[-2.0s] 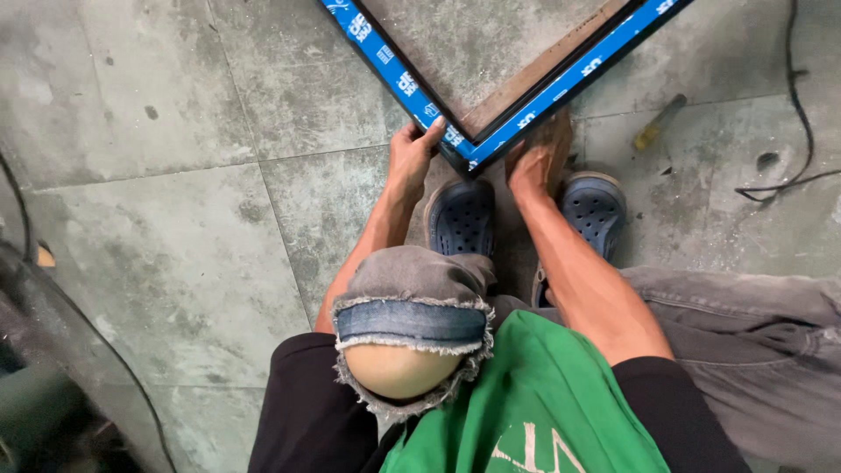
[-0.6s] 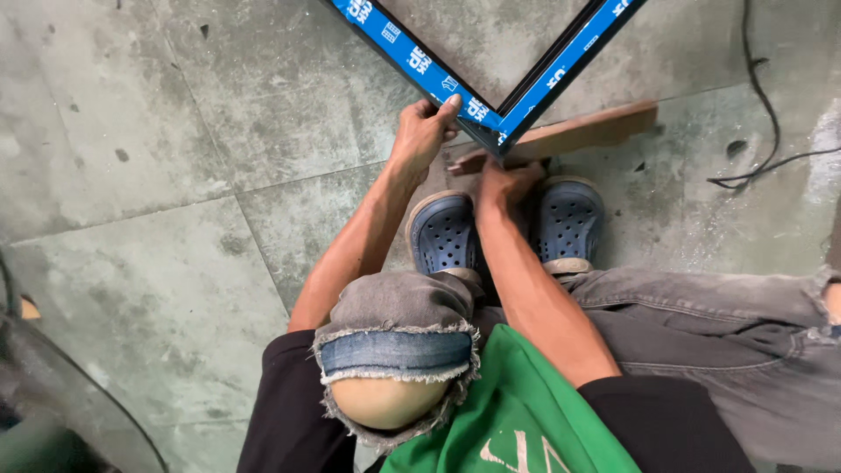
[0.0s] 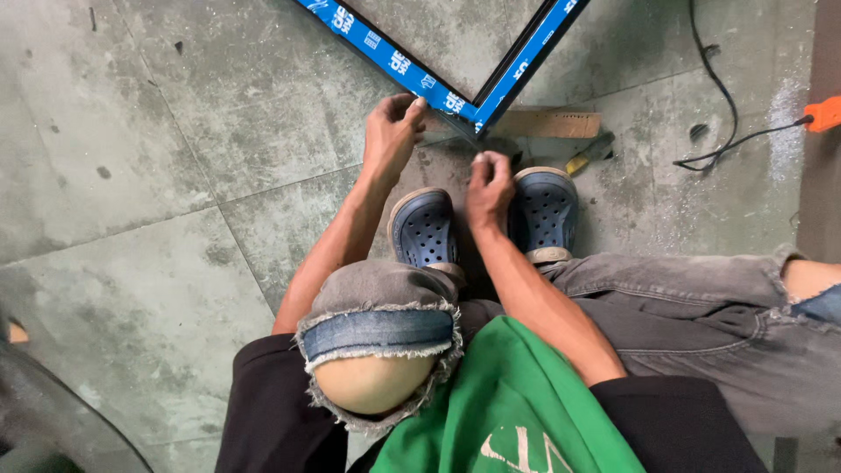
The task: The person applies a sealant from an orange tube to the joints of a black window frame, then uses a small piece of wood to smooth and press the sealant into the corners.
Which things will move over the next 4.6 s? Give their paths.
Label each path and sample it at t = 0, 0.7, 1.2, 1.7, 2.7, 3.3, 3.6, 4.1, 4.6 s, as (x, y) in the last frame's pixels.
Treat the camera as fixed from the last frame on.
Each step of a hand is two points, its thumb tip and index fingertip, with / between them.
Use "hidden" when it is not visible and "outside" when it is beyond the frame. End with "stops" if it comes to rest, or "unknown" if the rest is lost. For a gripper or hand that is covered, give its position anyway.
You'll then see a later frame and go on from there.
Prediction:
left hand: (427, 107)/(416, 107) (442, 143)/(456, 100) (432, 143)/(453, 101) (459, 136)/(434, 127) (448, 117)/(439, 131) (444, 117)/(443, 124) (445, 117)/(441, 127) (443, 117)/(431, 135) (389, 86)/(396, 90)
right hand: (481, 164)/(481, 160) (494, 148)/(490, 146) (480, 146)/(485, 152) (482, 142)/(488, 154) (478, 143)/(482, 157) (492, 144)/(483, 153) (476, 145)/(482, 159) (481, 137)/(478, 145) (475, 124)/(488, 125)

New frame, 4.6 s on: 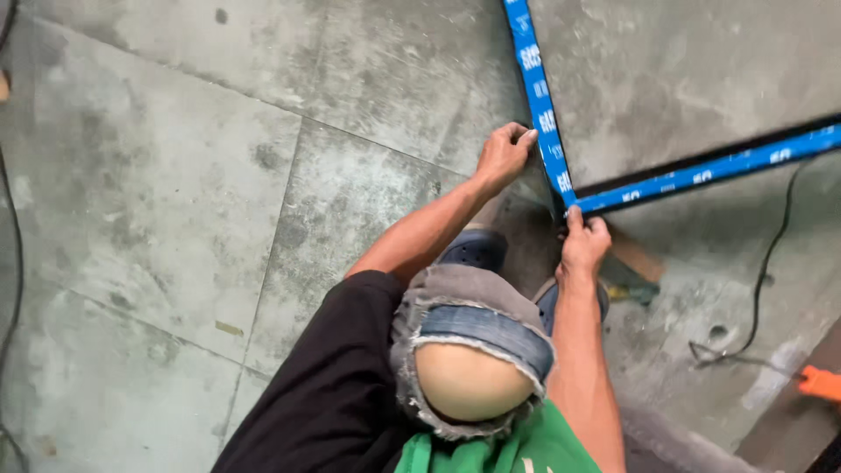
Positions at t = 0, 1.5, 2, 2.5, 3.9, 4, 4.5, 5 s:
black window frame with blue tape: (573, 204) (682, 16) (652, 27) (667, 38) (592, 238) (596, 235) (601, 212) (603, 210)
left hand: (541, 133)/(538, 138) (469, 21)/(476, 32) (456, 27)/(466, 46) outside (550, 168)/(539, 185) (552, 164)/(544, 183) (581, 213)/(570, 228) (582, 230)/(573, 239)
right hand: (575, 207)/(580, 214) (622, 371)/(611, 367) unknown

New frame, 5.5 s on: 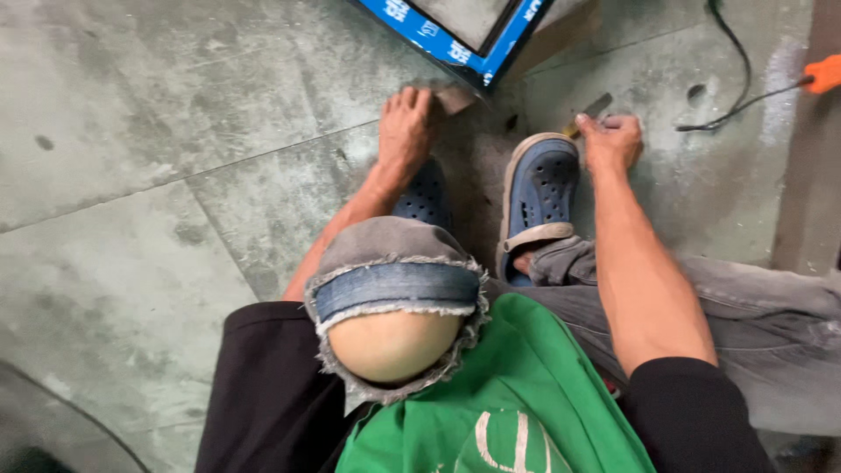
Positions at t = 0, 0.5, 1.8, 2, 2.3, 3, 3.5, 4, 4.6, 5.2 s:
flat wooden block: (523, 60) (523, 60) (506, 85) stops
yellow-handled knife: (586, 117) (639, 99) (596, 104) (576, 107) (547, 111) (480, 121) (501, 121) (504, 126) (488, 120) (493, 111)
left hand: (432, 126)/(429, 100) (372, 74)/(345, 73) (464, 86)/(473, 64) (452, 61)/(457, 62) (476, 90)/(466, 42) (464, 94)/(467, 46) (475, 96)/(459, 57) stops
right hand: (577, 117)/(605, 124) (639, 97)/(636, 98) (572, 50)/(602, 71) (496, 99)/(501, 108) (486, 104)/(485, 118) (470, 114)/(475, 121) (487, 109)/(488, 116) (500, 140)/(493, 131) (487, 121)/(487, 130) (476, 111)/(479, 107)

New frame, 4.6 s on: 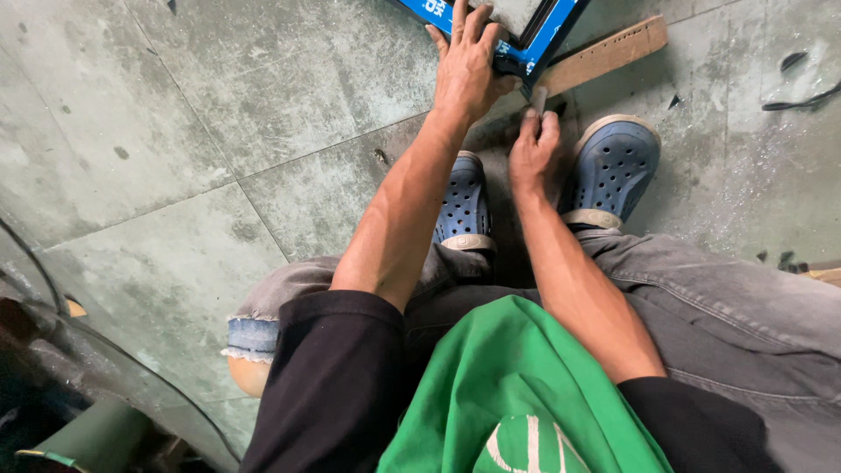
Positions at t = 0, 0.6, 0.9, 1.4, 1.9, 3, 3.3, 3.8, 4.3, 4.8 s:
yellow-handled knife: (536, 112) (542, 102) (556, 101) (545, 107) (534, 103) (522, 104) (546, 98) (524, 107) stops
right hand: (535, 113)/(534, 121) (522, 103)/(526, 98) (538, 95)/(538, 98) (548, 99)/(563, 93) (531, 109)/(531, 120) (509, 110)/(520, 111) (530, 106)/(533, 106) (521, 119)/(517, 129) stops

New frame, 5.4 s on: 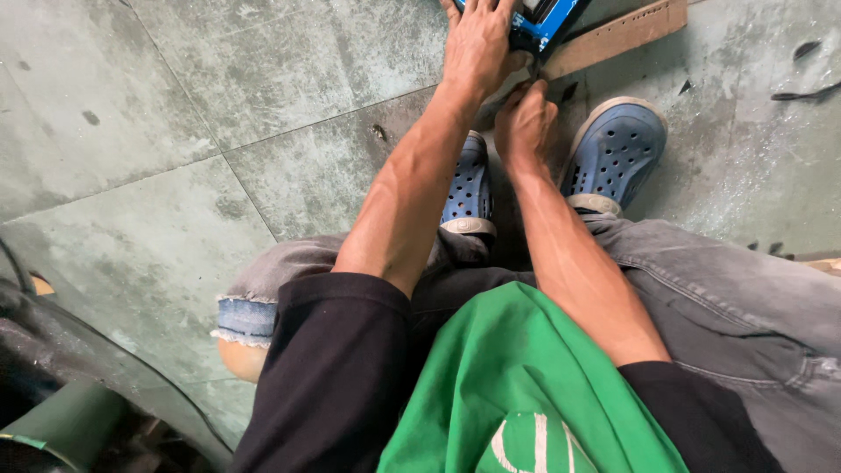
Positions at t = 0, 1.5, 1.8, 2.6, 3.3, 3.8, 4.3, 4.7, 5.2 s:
black window frame with blue tape: (540, 35) (547, 26) (551, 30) (559, 22) (569, 24) (573, 26) outside outside (554, 44)
yellow-handled knife: (532, 81) (549, 95) (660, 77) (738, 14) (738, 14) (738, 14) (716, 44) (700, 67) (623, 74)
left hand: (531, 61)/outside (530, 63)/(520, 5) (526, 11)/outside (510, 28)/(498, 16) (548, 66)/(549, 74) (551, 57)/(538, 64) (529, 17)/(533, 37) (525, 32)/(526, 33) (506, 19)/(524, 34)
right hand: (524, 91)/(523, 107) (546, 109)/(556, 116) (673, 76)/(683, 62) outside/(591, 2) outside/(611, 26) outside/(617, 22) (730, 7)/outside (712, 44)/(736, 35) (620, 104)/(653, 70)

